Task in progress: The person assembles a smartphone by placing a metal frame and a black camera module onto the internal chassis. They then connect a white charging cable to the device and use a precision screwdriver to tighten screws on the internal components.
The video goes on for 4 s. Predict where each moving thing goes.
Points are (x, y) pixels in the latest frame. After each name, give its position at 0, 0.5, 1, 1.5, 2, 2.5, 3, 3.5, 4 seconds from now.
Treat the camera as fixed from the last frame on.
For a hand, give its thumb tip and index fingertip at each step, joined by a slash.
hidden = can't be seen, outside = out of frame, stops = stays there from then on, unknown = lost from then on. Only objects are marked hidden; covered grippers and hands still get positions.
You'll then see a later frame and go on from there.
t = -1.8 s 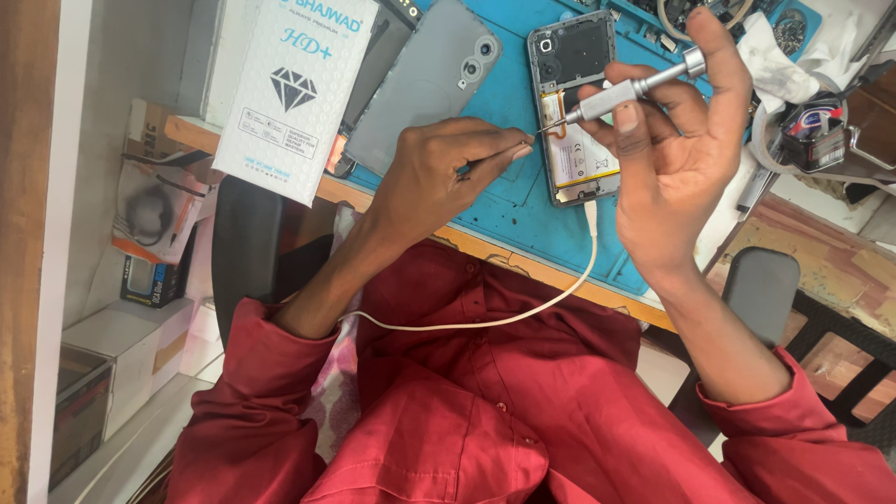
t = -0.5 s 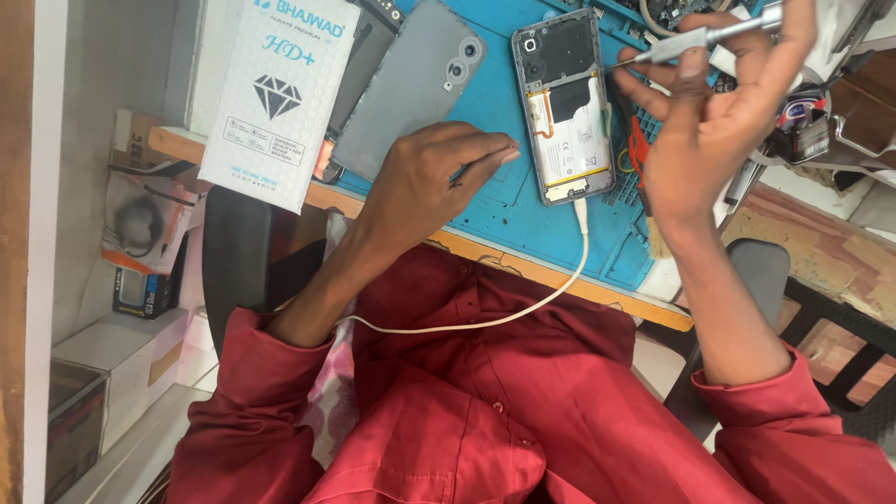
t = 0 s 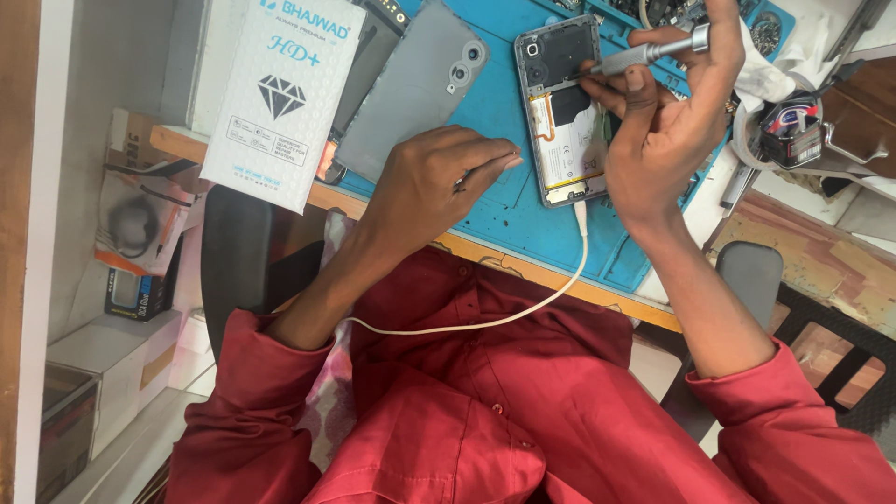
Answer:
silver precision screwdriver: (641, 55) (635, 57) (609, 58) (605, 57) (606, 55) (655, 48) (635, 62) (697, 17) (673, 24)
left hand: (512, 165)/(508, 151) (518, 162)/(511, 152) (514, 165)/(508, 155) (519, 154)/(517, 138) (536, 122)/(538, 104) (535, 119)/(544, 94) (535, 117)/(540, 94) (527, 127)/(539, 103) (526, 133)/(537, 111)
right hand: (633, 70)/(700, 15) (628, 71)/(694, 14) (625, 69)/(628, 13) (580, 89)/(613, 1) (613, 73)/(619, 9) (620, 69)/outside (610, 85)/outside (691, 22)/outside (660, 25)/outside

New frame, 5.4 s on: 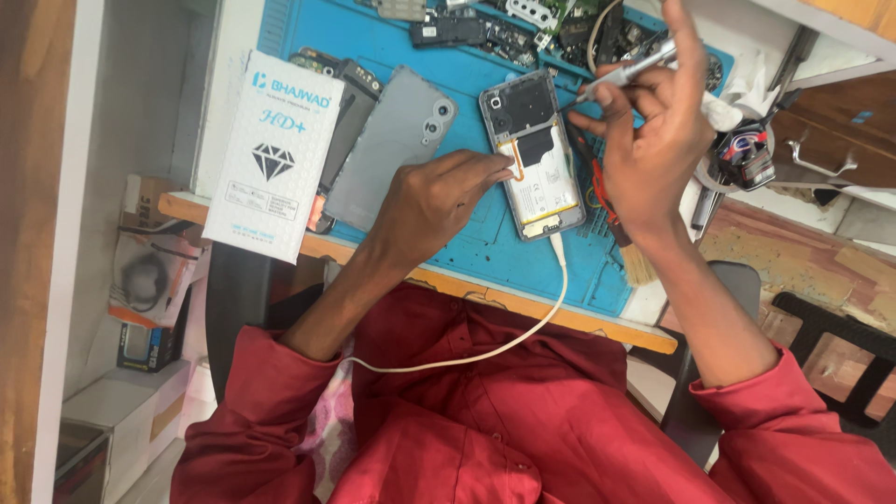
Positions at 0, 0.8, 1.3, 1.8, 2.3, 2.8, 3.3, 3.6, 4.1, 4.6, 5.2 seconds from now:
silver precision screwdriver: (626, 73) (591, 100) (614, 83) (619, 84) (623, 92) (616, 92) (601, 101) (609, 92) (598, 96) (562, 135) (591, 93)
left hand: (499, 178)/(503, 158) (505, 175)/(510, 156) (503, 181)/(511, 162) (507, 179)/(514, 162) (504, 177)/(512, 162) (495, 177)/(509, 160) (496, 169)/(503, 152) (498, 166)/(502, 150) (493, 157)/(498, 139) (483, 150)/(485, 135) (485, 154)/(483, 143)
right hand: (606, 84)/(670, 23) (597, 115)/(589, 57) (619, 97)/(648, 22) (622, 94)/(657, 22) (619, 104)/(660, 34) (618, 108)/(640, 38) (603, 115)/(606, 56) (605, 118)/(619, 44) (612, 109)/(611, 49) (550, 156)/(572, 78) (572, 113)/(638, 24)

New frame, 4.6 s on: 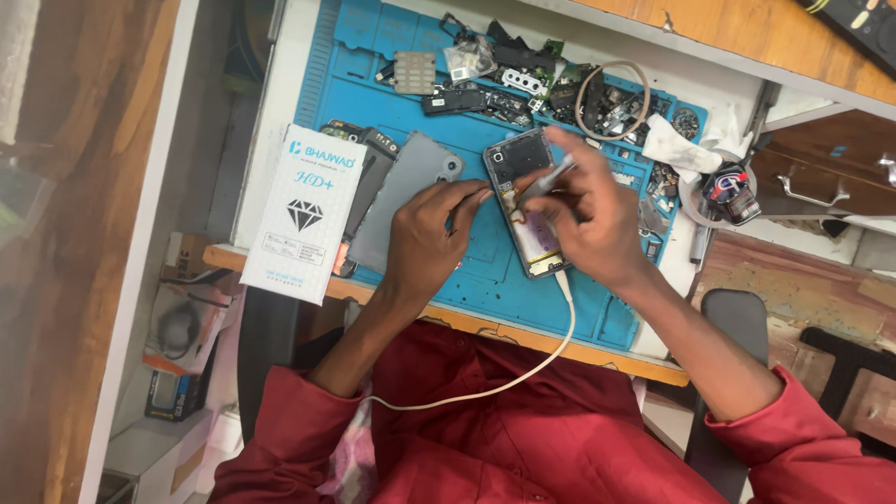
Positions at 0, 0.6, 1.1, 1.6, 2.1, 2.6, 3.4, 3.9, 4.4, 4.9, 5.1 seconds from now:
silver precision screwdriver: (547, 181) (571, 144) (546, 146) (546, 146) (546, 146) (548, 146) (535, 162) (510, 186) (513, 177) stops
right hand: (539, 199)/(552, 133) (555, 162)/(604, 88) (529, 161)/(569, 94) (535, 162)/(570, 92) (541, 166)/(569, 93) (542, 166)/(571, 93) (537, 172)/(552, 111) (539, 189)/(509, 159) (531, 184)/(503, 145) (516, 194)/(493, 155) (514, 188)/(497, 153)

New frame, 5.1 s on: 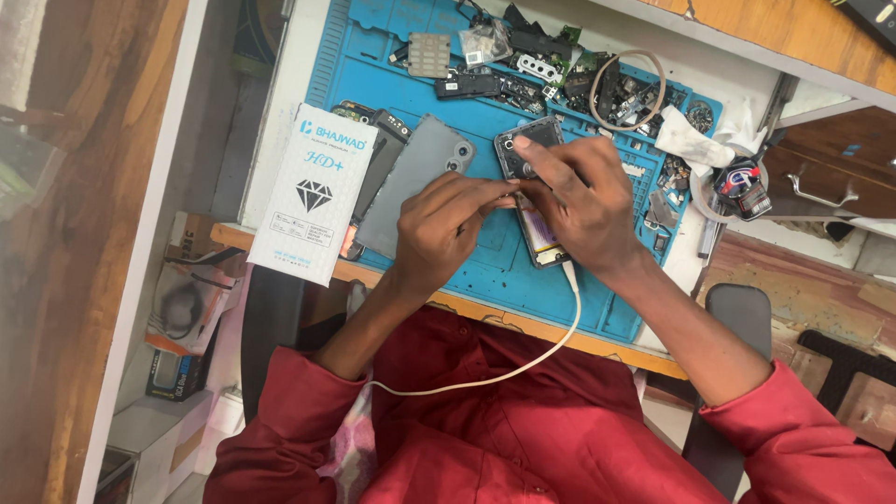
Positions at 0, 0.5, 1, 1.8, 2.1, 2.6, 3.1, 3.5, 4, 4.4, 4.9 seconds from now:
silver precision screwdriver: (528, 168) (537, 163) (566, 157) (573, 129) (566, 112) (558, 116) (558, 116) (522, 146) (522, 142) stops
left hand: (498, 195)/(507, 180) (501, 201)/(508, 186) (501, 197)/(507, 173) (486, 184)/(493, 170) (490, 180)/(492, 164) (487, 183)/(491, 163) (485, 180)/(490, 165) (490, 181)/(490, 168) (490, 183)/(496, 167) (493, 187)/(503, 170) (491, 192)/(504, 171)
right hand: (530, 181)/(517, 145) (526, 178)/(543, 126) (551, 177)/(604, 102) (574, 134)/(606, 80) (553, 117)/(586, 60) (542, 119)/(579, 61) (539, 125)/(576, 67) (530, 153)/(515, 111) (533, 156)/(510, 109) (525, 155)/(513, 108) (524, 150)/(520, 95)

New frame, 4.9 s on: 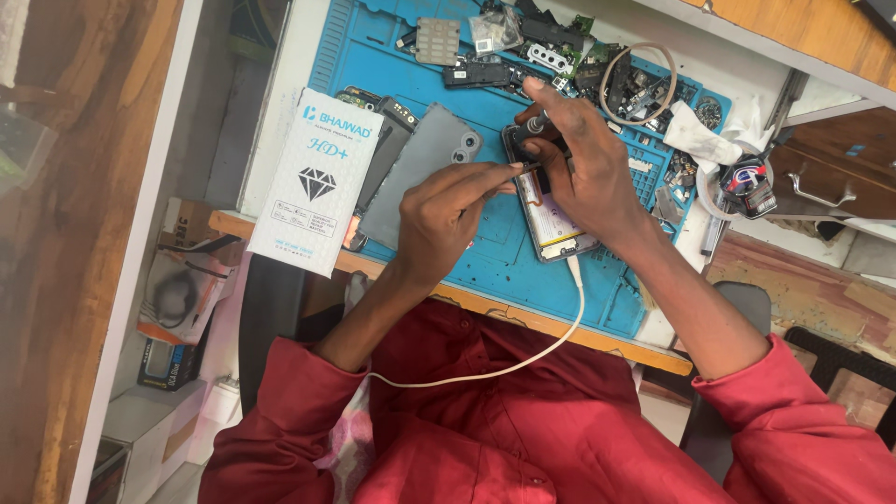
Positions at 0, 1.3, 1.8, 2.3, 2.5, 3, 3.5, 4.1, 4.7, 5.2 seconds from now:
silver precision screwdriver: (535, 126) (574, 145) (580, 145) (579, 142) (585, 140) (596, 98) (585, 102) (546, 128) stops
left hand: (497, 184)/(512, 162) (481, 176)/(501, 158) (481, 177)/(503, 157) (482, 177)/(504, 157) (480, 175)/(502, 156) (492, 169)/(494, 153) (494, 170)/(494, 156) (495, 170)/(493, 159) stops
right hand: (531, 141)/(531, 83) (553, 168)/(623, 95) (563, 164)/(641, 92) (564, 163)/(639, 85) (567, 158)/(648, 84) (578, 105)/(645, 49) (566, 115)/(618, 57) (550, 134)/(550, 85) (547, 138)/(544, 82) (556, 136)/(551, 80)

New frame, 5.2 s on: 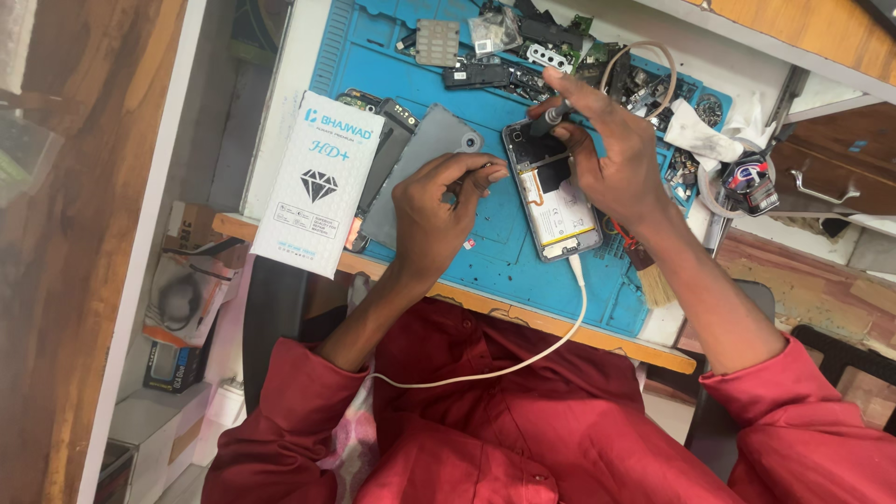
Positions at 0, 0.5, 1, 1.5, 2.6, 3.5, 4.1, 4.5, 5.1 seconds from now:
silver precision screwdriver: (549, 119) (546, 123) (584, 131) (569, 140) (582, 126) (578, 126) (590, 119) (585, 124) (587, 130)
right hand: (557, 131)/(552, 75) (549, 132)/(543, 89) (570, 151)/(635, 79) (556, 160)/(617, 82) (569, 145)/(635, 72) (564, 144)/(623, 68) (584, 131)/(639, 62) (574, 140)/(631, 67) (570, 150)/(636, 74)

